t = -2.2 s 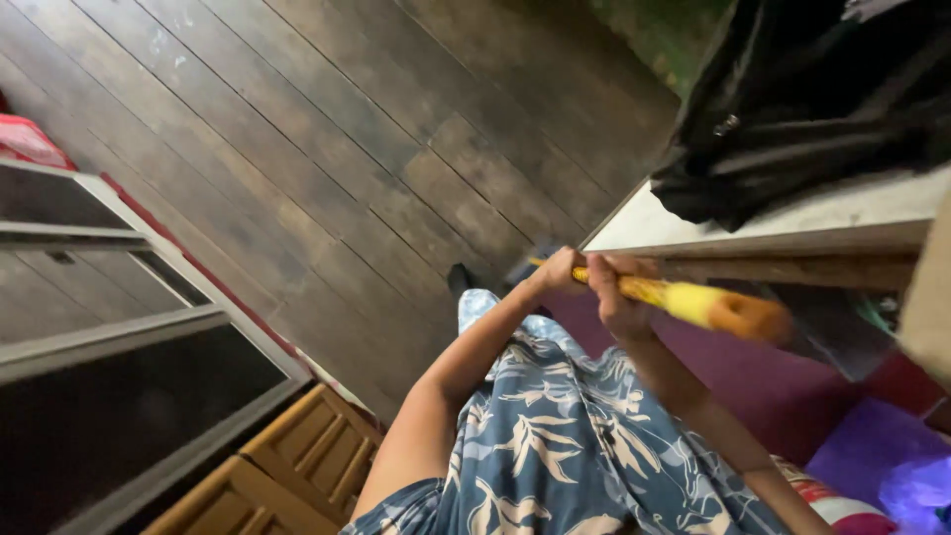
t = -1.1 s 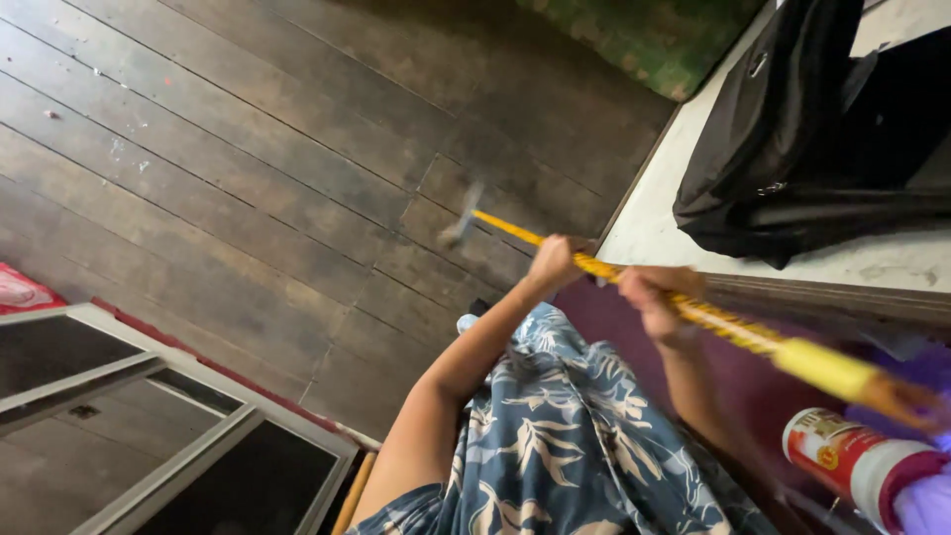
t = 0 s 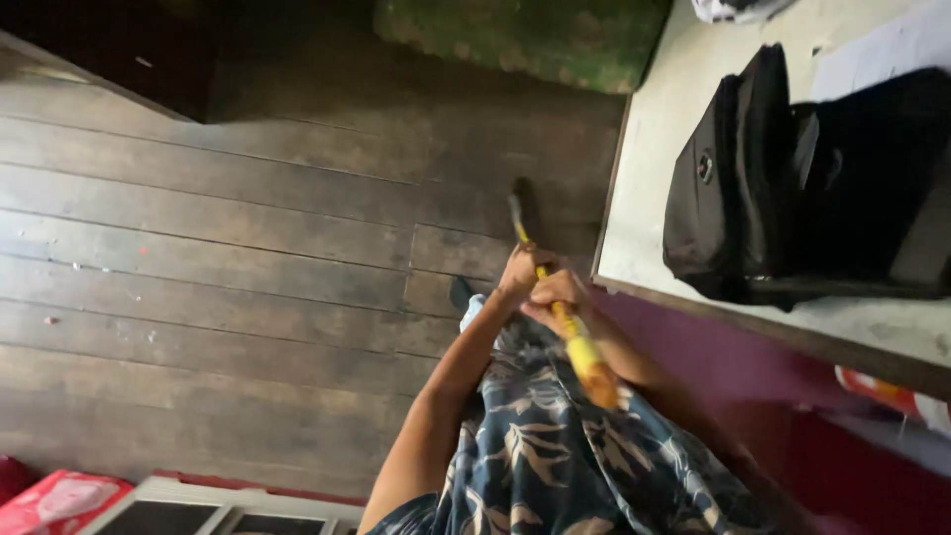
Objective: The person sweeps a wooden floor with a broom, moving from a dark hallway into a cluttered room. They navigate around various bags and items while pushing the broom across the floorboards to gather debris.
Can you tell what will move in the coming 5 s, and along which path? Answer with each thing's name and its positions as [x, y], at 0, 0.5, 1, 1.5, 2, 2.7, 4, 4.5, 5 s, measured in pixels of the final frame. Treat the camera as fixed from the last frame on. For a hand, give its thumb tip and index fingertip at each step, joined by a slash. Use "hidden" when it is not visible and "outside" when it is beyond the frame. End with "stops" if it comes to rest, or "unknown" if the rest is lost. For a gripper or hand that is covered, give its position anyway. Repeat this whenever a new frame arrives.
yellow-handled broom: [544, 275] [585, 274] [562, 230] [565, 226] [563, 168] [489, 208] [323, 218] [254, 246] [220, 285]
left hand: [551, 270]/[556, 261] [621, 263]/[606, 264] [585, 226]/[576, 225] [596, 188]/[593, 187] [579, 164]/[577, 164] [493, 218]/[490, 200] [340, 198]/[342, 205] [304, 236]/[301, 236] [268, 261]/[264, 258]
right hand: [521, 306]/[538, 301] [548, 283]/[564, 280] [530, 259]/[557, 264] [535, 206]/[562, 223] [539, 186]/[562, 183] [501, 214]/[526, 217] [300, 227]/[312, 226] [193, 261]/[210, 261] [117, 311]/[157, 309]

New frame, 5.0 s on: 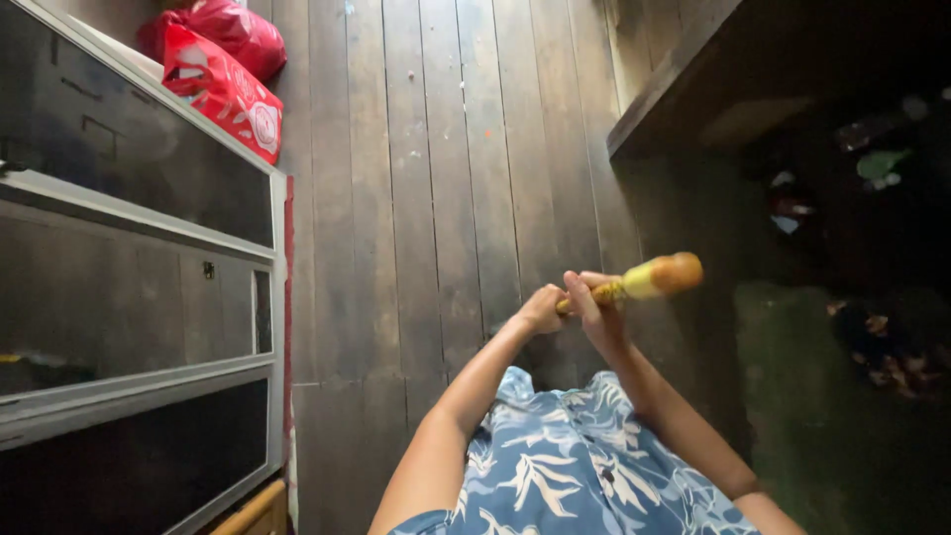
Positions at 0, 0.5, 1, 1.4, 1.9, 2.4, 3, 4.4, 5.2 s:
yellow-handled broom: [568, 305] [567, 256] [568, 187] [529, 246] [521, 189] [454, 176] [428, 149] [414, 15] outside
left hand: [572, 310]/[573, 305] [572, 240]/[559, 258] [564, 186]/[556, 198] [527, 258]/[526, 266] [514, 177]/[519, 198] [467, 159]/[464, 177] [448, 140]/[439, 158] [441, 23]/[429, 46] [441, 5]/[434, 26]
right hand: [567, 275]/[574, 303] [586, 226]/[589, 257] [607, 174]/[619, 173] [529, 195]/[552, 213] [518, 154]/[537, 175] [444, 192]/[466, 189] [411, 155]/[431, 158] [387, 7]/outside outside

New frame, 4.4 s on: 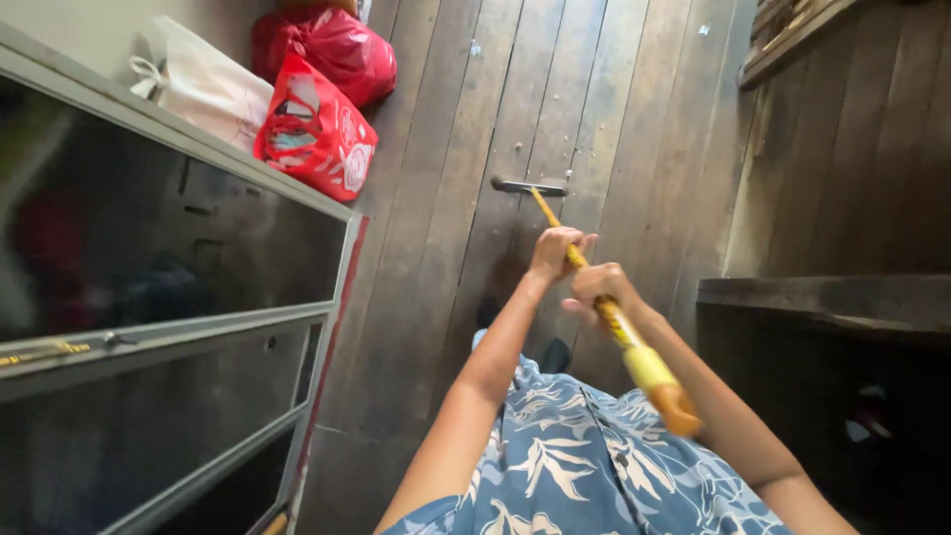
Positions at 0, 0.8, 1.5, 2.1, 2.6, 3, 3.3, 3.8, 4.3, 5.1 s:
yellow-handled broom: [578, 260] [588, 226] [655, 224] [661, 223] [684, 232] [718, 174] [682, 158] [775, 163] [783, 164] [853, 117]
left hand: [596, 240]/[574, 251] [601, 212]/[585, 224] [663, 222]/[637, 222] [662, 217]/[641, 224] [671, 252]/[668, 247] [706, 200]/[701, 201] [669, 184]/[672, 181] [750, 202]/[742, 197] [755, 170]/[732, 182] [820, 136]/[794, 150]
right hand: [564, 306]/[602, 305] [580, 250]/[611, 253] [672, 262]/[709, 258] [672, 226]/[692, 248] [723, 196]/[714, 217] [761, 122]/[754, 150] [713, 102]/[709, 122] [858, 106]/[847, 133] [854, 141]/[853, 164] [932, 66]/[919, 81]

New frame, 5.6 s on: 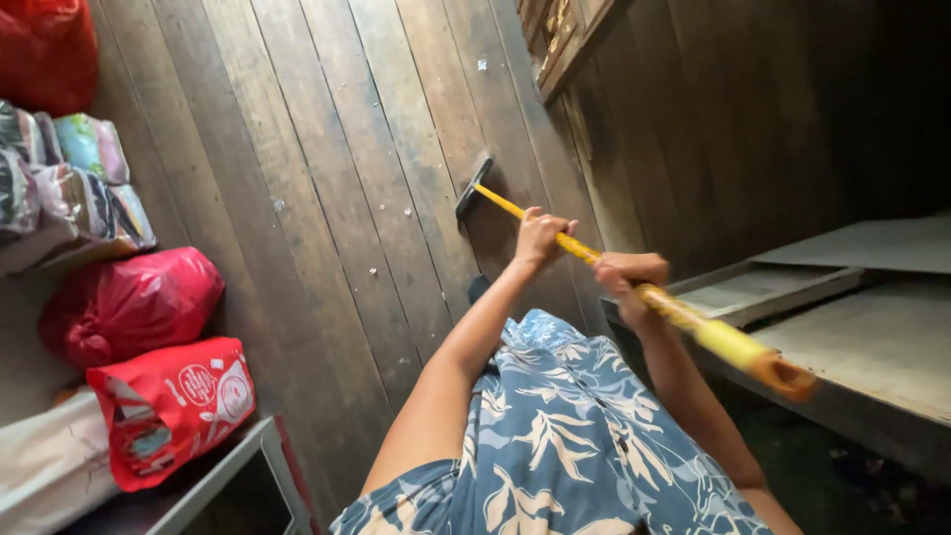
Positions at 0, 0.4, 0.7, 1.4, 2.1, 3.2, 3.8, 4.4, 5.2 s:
yellow-handled broom: [581, 251] [607, 221] [646, 183] [717, 100] outside outside outside outside [489, 67]
left hand: [575, 227]/[562, 238] [612, 225]/[609, 222] [631, 174]/[615, 191] [687, 103]/[669, 126] [630, 17]/[617, 41] outside outside outside [480, 54]/[488, 80]
right hand: [605, 267]/[606, 280] [629, 203]/[628, 212] [708, 164]/[692, 187] [800, 53]/[791, 65] outside outside outside outside [498, 47]/[509, 59]

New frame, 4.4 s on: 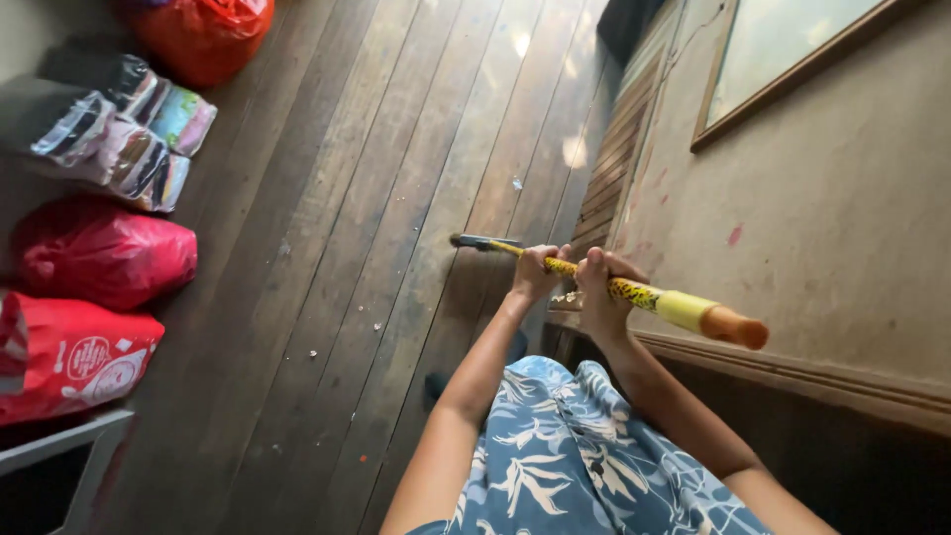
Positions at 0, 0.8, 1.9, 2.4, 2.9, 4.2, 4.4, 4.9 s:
yellow-handled broom: [563, 267] [437, 350] [453, 307] [442, 301] [385, 338] [276, 376] [224, 392] [224, 401]
left hand: [570, 248]/[556, 262] [452, 319]/[451, 334] [456, 290]/[457, 307] [440, 285]/[445, 300] [392, 314]/[397, 324] [317, 352]/[317, 344] [275, 376]/[275, 379] [268, 361]/[275, 369]
right hand: [597, 256]/[597, 286] [422, 374]/[434, 378] [456, 272]/[470, 305] [458, 251]/[469, 266] [395, 317]/[381, 316] [204, 404]/[238, 402] [122, 412]/[185, 394] [138, 457]/[182, 450]

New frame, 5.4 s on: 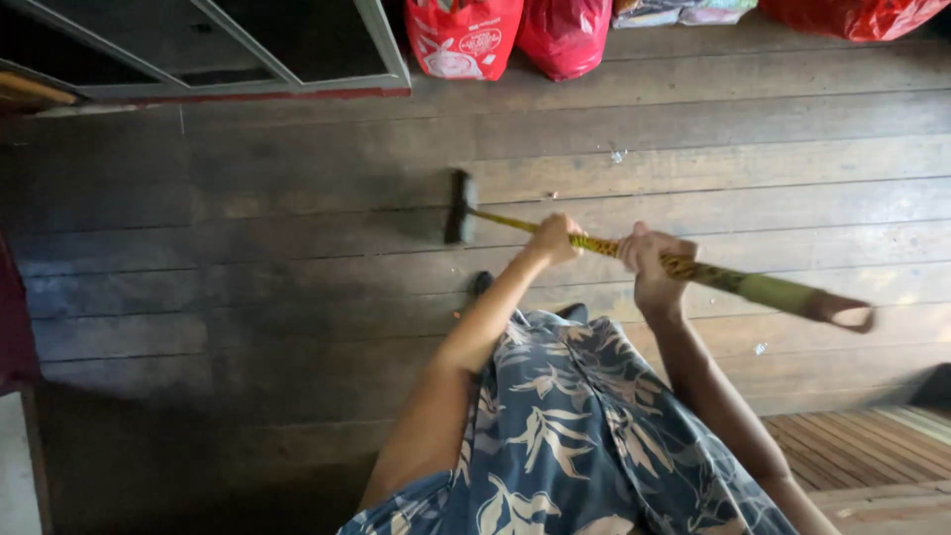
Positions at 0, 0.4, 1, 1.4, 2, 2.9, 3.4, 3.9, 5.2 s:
yellow-handled broom: [597, 245] [636, 223] [658, 148] [665, 135] [703, 142] [748, 138] [747, 152] [851, 127] [915, 97]
left hand: [581, 244]/[588, 240] [618, 223]/[621, 222] [643, 170]/[649, 168] [639, 154]/[642, 152] [670, 160]/[661, 161] [729, 167]/[713, 163] [701, 170]/[695, 167] [777, 161]/[768, 159] [834, 134]/[825, 134]
right hand: [641, 228]/[636, 263] [681, 214]/[676, 241] [694, 115]/[690, 141] [726, 88]/[708, 119] [804, 113]/[777, 149] [804, 100]/[779, 121] [865, 130]/[827, 153] outside/[949, 103] outside

